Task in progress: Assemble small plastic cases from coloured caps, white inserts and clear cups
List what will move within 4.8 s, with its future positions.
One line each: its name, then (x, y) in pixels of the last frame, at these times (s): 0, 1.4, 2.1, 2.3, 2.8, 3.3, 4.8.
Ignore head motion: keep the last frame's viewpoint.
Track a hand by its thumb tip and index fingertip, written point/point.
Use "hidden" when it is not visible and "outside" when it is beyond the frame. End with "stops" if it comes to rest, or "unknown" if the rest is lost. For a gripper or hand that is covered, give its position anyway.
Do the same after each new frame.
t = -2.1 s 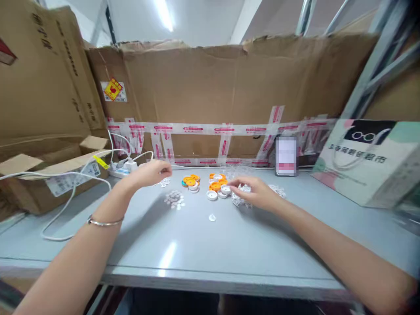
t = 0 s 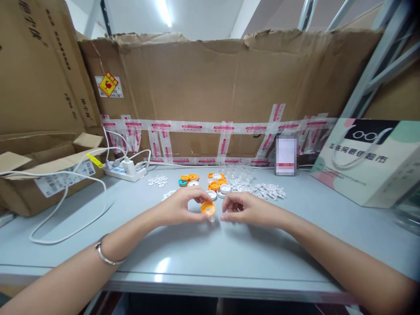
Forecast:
left hand: (209, 218)/(215, 206) (214, 224)/(218, 213) (213, 224)/(216, 211) (213, 220)/(215, 207) (145, 185)/(147, 184) (145, 194)/(148, 194) (206, 200)/(207, 201)
right hand: (220, 220)/(225, 215) (219, 232)/(220, 220) (215, 222)/(215, 215) (213, 218)/(212, 210) (210, 216)/(208, 205) stops

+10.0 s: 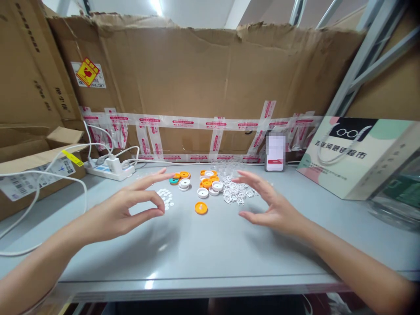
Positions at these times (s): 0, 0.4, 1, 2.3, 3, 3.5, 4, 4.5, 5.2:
left hand: (157, 210)/(160, 212) (184, 211)/(185, 215) (201, 205)/(203, 207) (193, 215)/(200, 213) (190, 225)/(204, 215) (193, 226)/(208, 216) (194, 226)/(207, 216) (193, 226)/(206, 218) (191, 219)/(201, 211)
right hand: (242, 213)/(240, 171) (231, 219)/(224, 185) (204, 221)/(202, 200) (203, 218)/(205, 201) (203, 219)/(205, 211) (204, 219)/(202, 213) stops

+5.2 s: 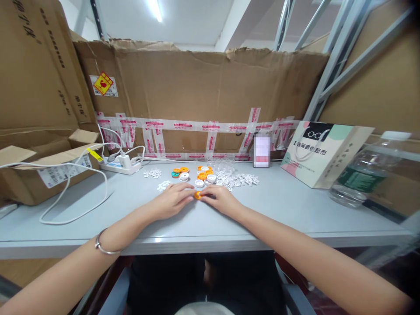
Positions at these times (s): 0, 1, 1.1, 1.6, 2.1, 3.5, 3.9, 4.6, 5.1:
left hand: (190, 197)/(197, 193) (161, 189)/(160, 190) (161, 188)/(159, 190) (192, 193)/(194, 196) (193, 194)/(195, 198) (191, 196)/(199, 196) (188, 199)/(198, 200) (189, 196)/(197, 198) (167, 182)/(169, 184)

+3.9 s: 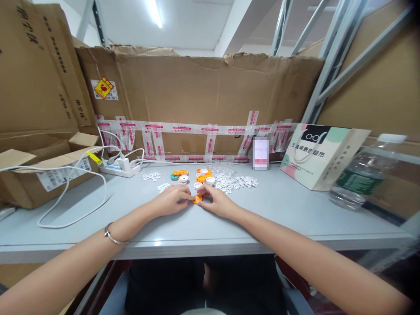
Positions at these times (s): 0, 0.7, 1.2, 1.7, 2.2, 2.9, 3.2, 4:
left hand: (187, 201)/(197, 202) (188, 198)/(196, 200) (166, 185)/(168, 186) (165, 193)/(166, 195) (183, 192)/(186, 193) (195, 197)/(195, 190) (198, 205)/(198, 196) (198, 204)/(197, 198)
right hand: (198, 204)/(198, 195) (197, 204)/(199, 194) (198, 205)/(198, 193) (197, 201)/(199, 193) (203, 189)/(202, 188) (204, 194)/(201, 195) (203, 198)/(201, 201) (203, 200)/(199, 202)

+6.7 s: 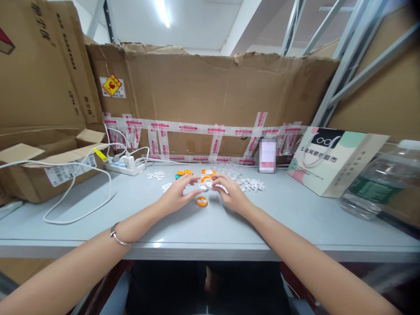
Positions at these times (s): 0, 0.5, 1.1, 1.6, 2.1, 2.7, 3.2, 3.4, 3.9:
white round insert: (209, 183) (206, 188) (202, 188) (202, 194) (203, 196) stops
left hand: (202, 192)/(203, 181) (202, 189)/(204, 189) (202, 190)/(203, 190) (200, 195)/(204, 195) (201, 196)/(203, 197) (201, 199)/(204, 200) (201, 200)/(205, 202) (199, 200)/(205, 202) (197, 201)/(205, 205)
right hand: (217, 186)/(213, 188) (211, 187)/(213, 189) (206, 196)/(207, 187) (204, 207)/(208, 190) stops

